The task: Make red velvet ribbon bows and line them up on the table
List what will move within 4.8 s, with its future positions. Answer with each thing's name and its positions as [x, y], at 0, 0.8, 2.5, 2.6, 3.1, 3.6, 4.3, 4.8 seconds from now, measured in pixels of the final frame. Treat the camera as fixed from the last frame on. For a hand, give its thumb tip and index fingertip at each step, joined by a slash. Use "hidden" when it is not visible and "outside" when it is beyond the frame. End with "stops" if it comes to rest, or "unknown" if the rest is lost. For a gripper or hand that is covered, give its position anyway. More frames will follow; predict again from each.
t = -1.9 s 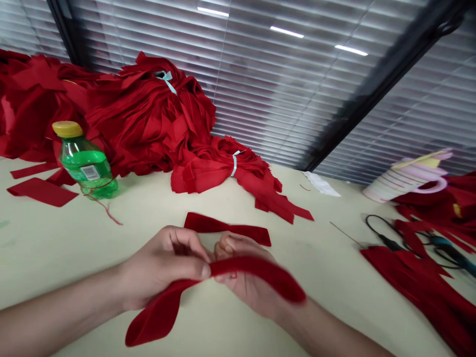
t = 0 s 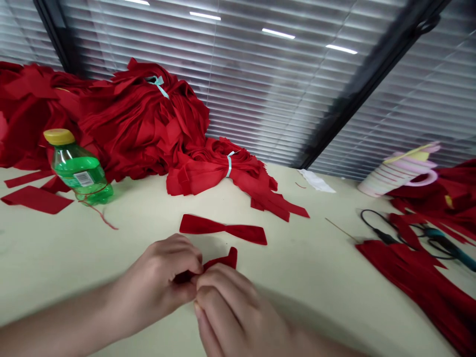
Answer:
red velvet ribbon bow: [205, 268] [201, 256] [205, 295] [207, 286] [200, 251] [200, 261] [201, 252] [197, 237]
left hand: [201, 274]/[195, 289] [200, 260]/[195, 260] [200, 292]/[198, 292] [197, 289]/[198, 314] [211, 252]/[205, 248] [200, 263]/[198, 264] [193, 254]/[195, 263] [190, 242]/[193, 244]
right hand: [210, 301]/[197, 312] [216, 264]/[219, 287] [218, 247]/[229, 266] [208, 272]/[221, 284] [206, 290]/[195, 306] [223, 245]/[228, 262] [206, 298]/[194, 313] [207, 251]/[206, 254]

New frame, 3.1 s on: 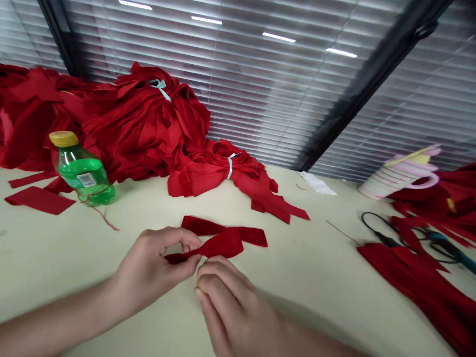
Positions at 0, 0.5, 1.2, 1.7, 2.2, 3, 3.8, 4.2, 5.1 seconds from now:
red velvet ribbon bow: [201, 252] [200, 262] [202, 253] [197, 238] [206, 254] [213, 290] [206, 259] [196, 230] [206, 256]
left hand: [211, 253]/[205, 249] [201, 264]/[199, 265] [194, 255]/[196, 264] [191, 243]/[193, 245] [205, 259]/[205, 262] [199, 286]/[208, 303] [198, 261]/[197, 258] [199, 232]/[201, 225] unknown
right hand: [207, 291]/[195, 306] [224, 246]/[228, 263] [206, 299]/[195, 314] [207, 252]/[206, 255] [207, 263]/[208, 280] [225, 277]/[214, 304] [221, 257]/[212, 258] [233, 224]/[242, 212] [208, 249]/[209, 253]

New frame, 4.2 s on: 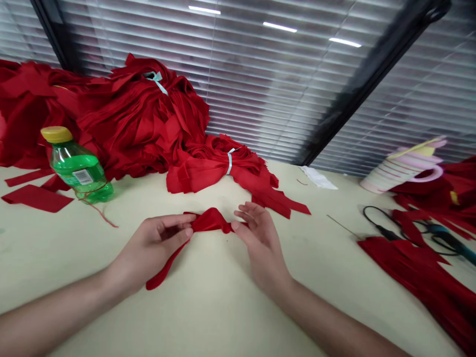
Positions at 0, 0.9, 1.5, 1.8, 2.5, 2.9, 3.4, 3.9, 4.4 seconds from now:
red velvet ribbon bow: [196, 226] [205, 252] [205, 250] [205, 248] [210, 244] [207, 243] [202, 253] stops
right hand: [232, 220]/[242, 208] [207, 245]/[208, 249] [205, 252]/[207, 248] [206, 252]/[208, 251] [211, 245]/[214, 250] [212, 241]/[215, 246] [205, 256]/[210, 258] [203, 255]/[207, 258] [202, 257]/[209, 265]

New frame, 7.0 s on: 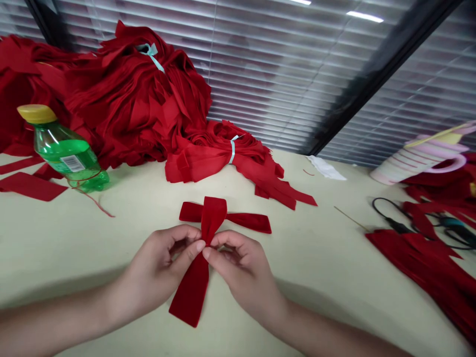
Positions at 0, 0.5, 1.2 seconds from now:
left hand: [208, 241]/[203, 256] [211, 241]/[214, 245] [208, 254]/[201, 260]
right hand: [203, 248]/[208, 254] [206, 242]/[210, 247] [220, 231]/[237, 229]

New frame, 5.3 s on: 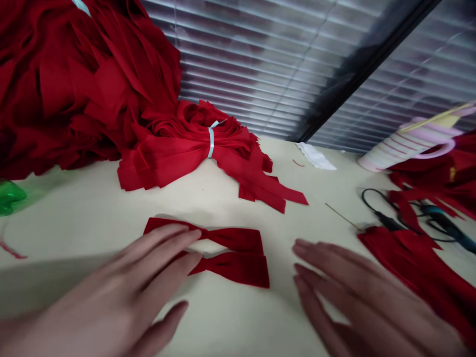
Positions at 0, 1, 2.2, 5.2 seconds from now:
red velvet ribbon bow: hidden [209, 255] [204, 305] [193, 317]
red velvet ribbon bow: [206, 235] [208, 244] [197, 288] [178, 318]
right hand: [304, 285]/[288, 277] [216, 262]/[207, 270] [209, 302]/[203, 300] outside

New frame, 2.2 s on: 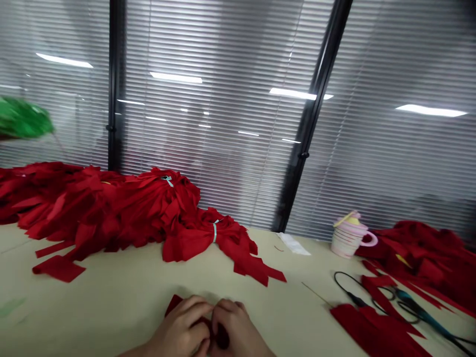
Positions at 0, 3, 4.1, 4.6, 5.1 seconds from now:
red velvet ribbon bow: [213, 335] [209, 311] [210, 316] [326, 293] [369, 356]
red velvet ribbon bow: [208, 324] [202, 314] [207, 320] [327, 298] outside
left hand: [204, 335]/[209, 343] [216, 319]/[216, 325] unknown
right hand: [215, 346]/[212, 340] [217, 316]/[212, 325] [212, 320]/[211, 324] [320, 295]/[329, 298] outside/[364, 348]

